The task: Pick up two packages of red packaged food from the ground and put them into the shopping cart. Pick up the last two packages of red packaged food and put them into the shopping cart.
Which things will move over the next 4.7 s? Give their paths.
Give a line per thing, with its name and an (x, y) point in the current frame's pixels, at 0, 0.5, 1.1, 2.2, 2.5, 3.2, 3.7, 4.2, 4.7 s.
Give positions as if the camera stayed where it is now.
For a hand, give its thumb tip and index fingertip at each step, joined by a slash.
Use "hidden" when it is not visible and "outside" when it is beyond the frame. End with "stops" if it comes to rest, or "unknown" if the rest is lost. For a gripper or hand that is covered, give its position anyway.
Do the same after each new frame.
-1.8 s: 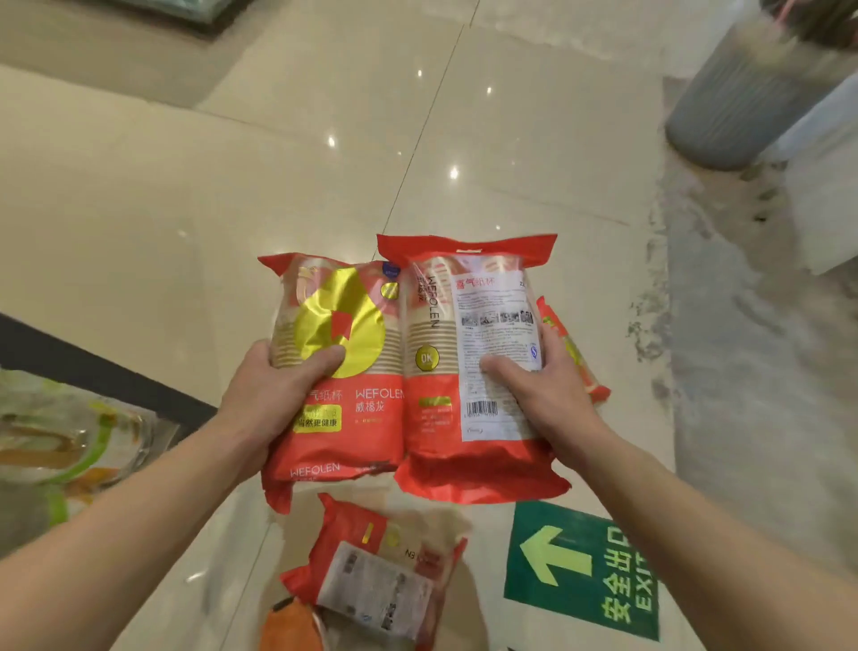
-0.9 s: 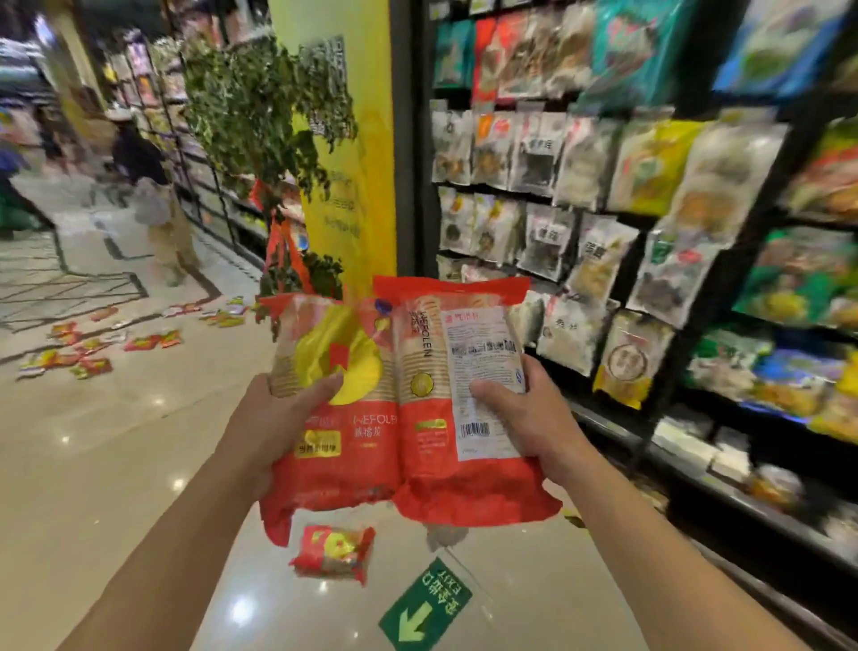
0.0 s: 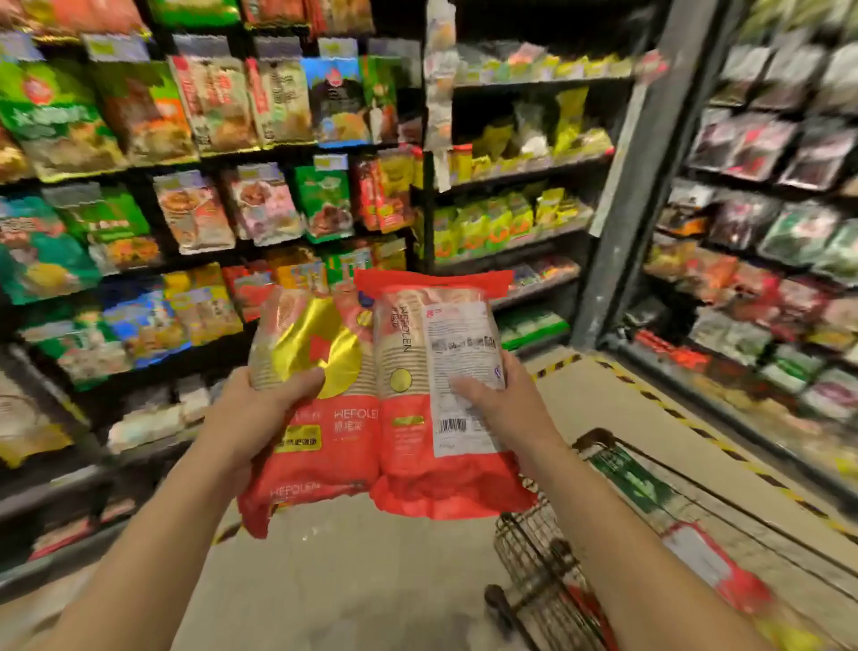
red pack of paper cups: (311, 400) (618, 405) (735, 529) (740, 562) (729, 555) hidden hidden hidden hidden
red pack of paper cups: (442, 392) (721, 468) outside outside outside hidden hidden hidden hidden
left hand: (325, 370)/(301, 371) (629, 406)/(592, 394) (761, 534)/(718, 515) (727, 536)/(684, 503) (689, 440)/(652, 409) (92, 500)/(42, 504) outside unknown
right hand: (444, 382)/(467, 356) (719, 474)/(752, 475) outside (840, 639)/outside (769, 498)/(810, 513) (221, 467)/(260, 421) outside outside outside

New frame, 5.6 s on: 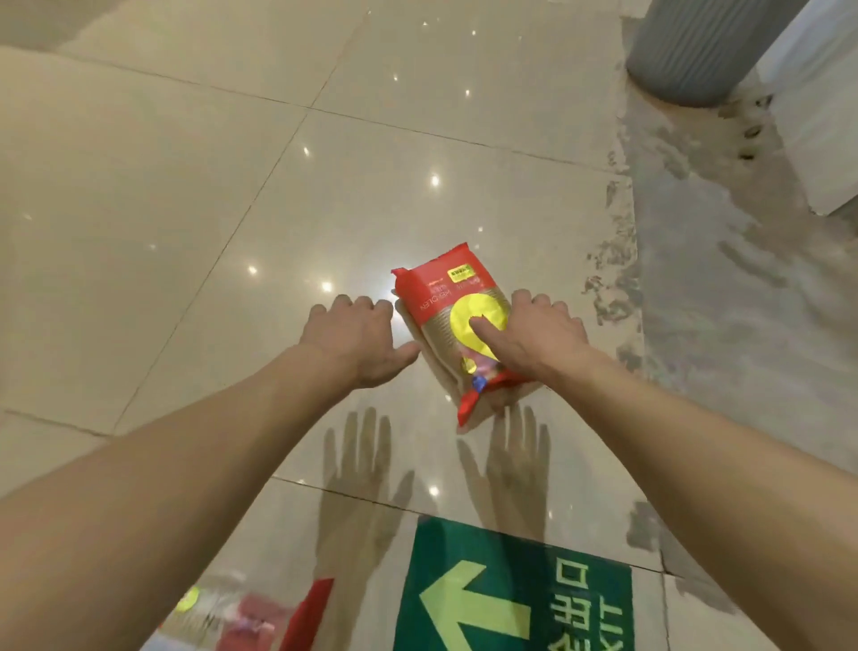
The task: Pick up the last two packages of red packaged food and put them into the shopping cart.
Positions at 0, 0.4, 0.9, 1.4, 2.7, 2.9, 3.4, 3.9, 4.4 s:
red pack of paper cups: (459, 326) (461, 327) (459, 341) (360, 383) (384, 396) (375, 388) (461, 239) hidden hidden
red pack of paper cups: (235, 617) (235, 617) (235, 617) (235, 617) (222, 456) (251, 426) (178, 274) hidden hidden
left hand: (413, 340)/(375, 317) (397, 319)/(366, 302) (388, 337)/(357, 310) (305, 415)/(258, 368) (208, 420)/(203, 434) (237, 389)/(232, 404) (67, 45)/(134, 181) unknown
right hand: (477, 317)/(519, 306) (459, 281)/(504, 279) (447, 308)/(494, 309) (336, 361)/(389, 332) (364, 365)/(415, 356) (357, 356)/(403, 349) (470, 130)/(530, 180) unknown

